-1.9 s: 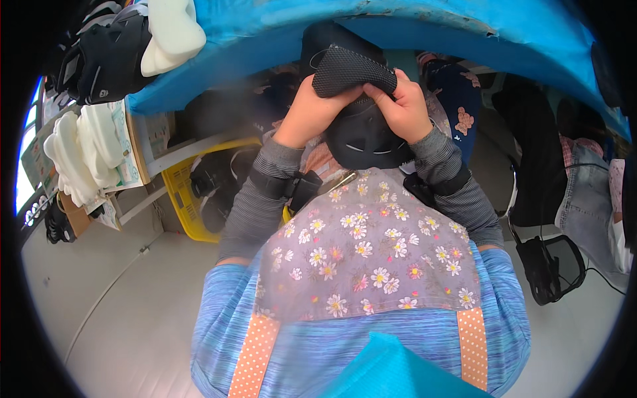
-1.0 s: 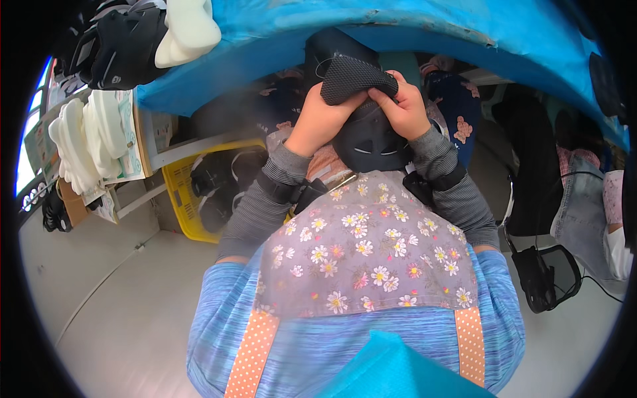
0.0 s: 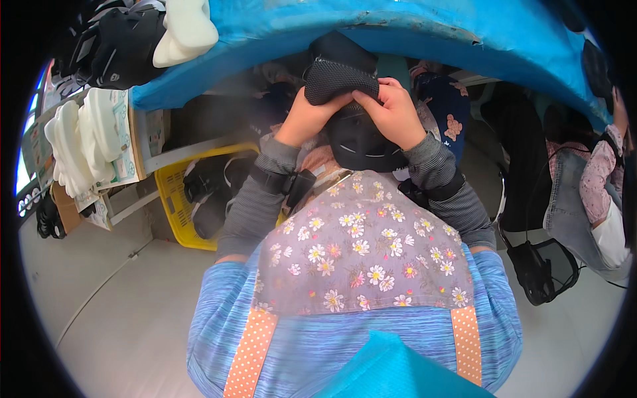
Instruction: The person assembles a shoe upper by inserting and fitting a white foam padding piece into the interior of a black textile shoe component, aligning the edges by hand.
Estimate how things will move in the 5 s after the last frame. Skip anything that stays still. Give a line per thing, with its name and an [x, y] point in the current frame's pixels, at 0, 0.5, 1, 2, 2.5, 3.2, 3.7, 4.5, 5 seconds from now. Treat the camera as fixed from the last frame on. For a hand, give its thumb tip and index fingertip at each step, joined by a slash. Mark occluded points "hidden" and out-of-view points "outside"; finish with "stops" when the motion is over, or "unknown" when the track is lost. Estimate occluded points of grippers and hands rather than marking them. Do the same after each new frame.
black textile shoe upper: [351, 99] [350, 98] [349, 99] [353, 100] [356, 100] [358, 106] [351, 113] [347, 119] [349, 113]
left hand: [350, 96]/[351, 81] [349, 97]/[349, 81] [347, 97]/[346, 80] [350, 95]/[352, 80] [353, 97]/[354, 82] [335, 108]/[339, 100] [318, 104]/[326, 108] [308, 163]/[305, 158] [303, 158]/[303, 147]
right hand: [355, 94]/[356, 98] [353, 95]/[358, 101] [349, 94]/[359, 101] [356, 92]/[350, 88] [358, 92]/[353, 89] [417, 138]/[411, 138] [388, 125]/[370, 109] [389, 139]/[373, 117] unknown

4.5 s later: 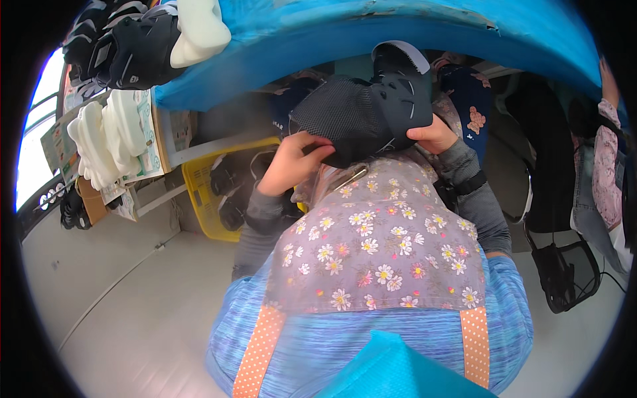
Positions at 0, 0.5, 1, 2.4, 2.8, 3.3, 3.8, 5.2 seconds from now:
black textile shoe upper: [365, 111] [365, 106] [357, 104] [382, 91] [387, 95] [383, 95] stops
left hand: [327, 157]/[324, 151] [319, 151]/[320, 140] [316, 155]/[309, 150] [355, 48]/[337, 56] [353, 67]/[352, 63] [355, 60]/[341, 67] [352, 76]/[349, 73] [349, 77]/[346, 78]

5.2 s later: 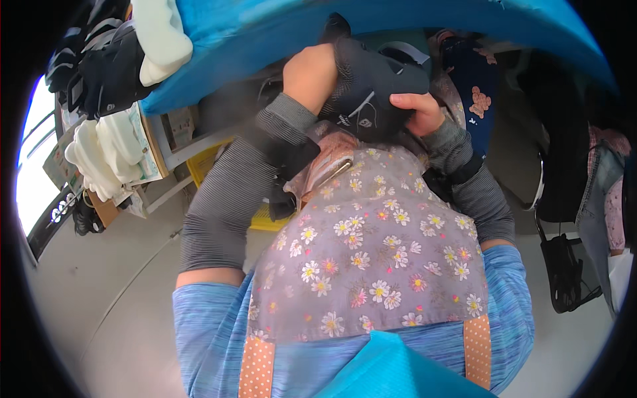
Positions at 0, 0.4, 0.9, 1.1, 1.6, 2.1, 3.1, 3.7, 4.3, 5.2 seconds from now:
black textile shoe upper: [370, 85] [371, 84] [368, 86] [369, 87] [370, 84] [368, 87] [369, 89] [353, 81] [341, 90] [362, 85]
left hand: [332, 62]/[329, 63] [338, 61]/[334, 61] [333, 65]/[331, 64] [338, 65]/[336, 63] [330, 60]/[327, 62] [344, 62]/[340, 63] [348, 64]/[345, 63] [305, 34]/[302, 42] [300, 82]/[314, 89] [342, 34]/[331, 48]
right hand: [394, 97]/[376, 80] [392, 93]/[373, 80] [389, 95]/[373, 85] [389, 98]/[373, 88] [394, 89]/[377, 82] [391, 94]/[376, 84] [400, 89]/[376, 79] [384, 110]/[371, 91] [382, 105]/[368, 88] [387, 106]/[370, 96]

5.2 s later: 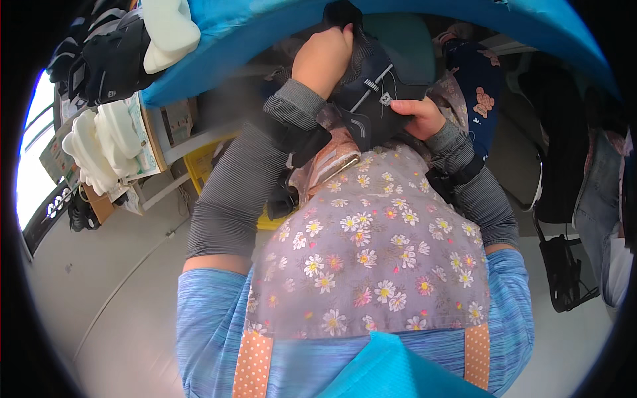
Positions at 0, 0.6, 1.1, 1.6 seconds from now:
left hand: [353, 31]/[339, 44] [336, 41]/[333, 33] [341, 35]/[332, 34] [339, 41]/[337, 29]

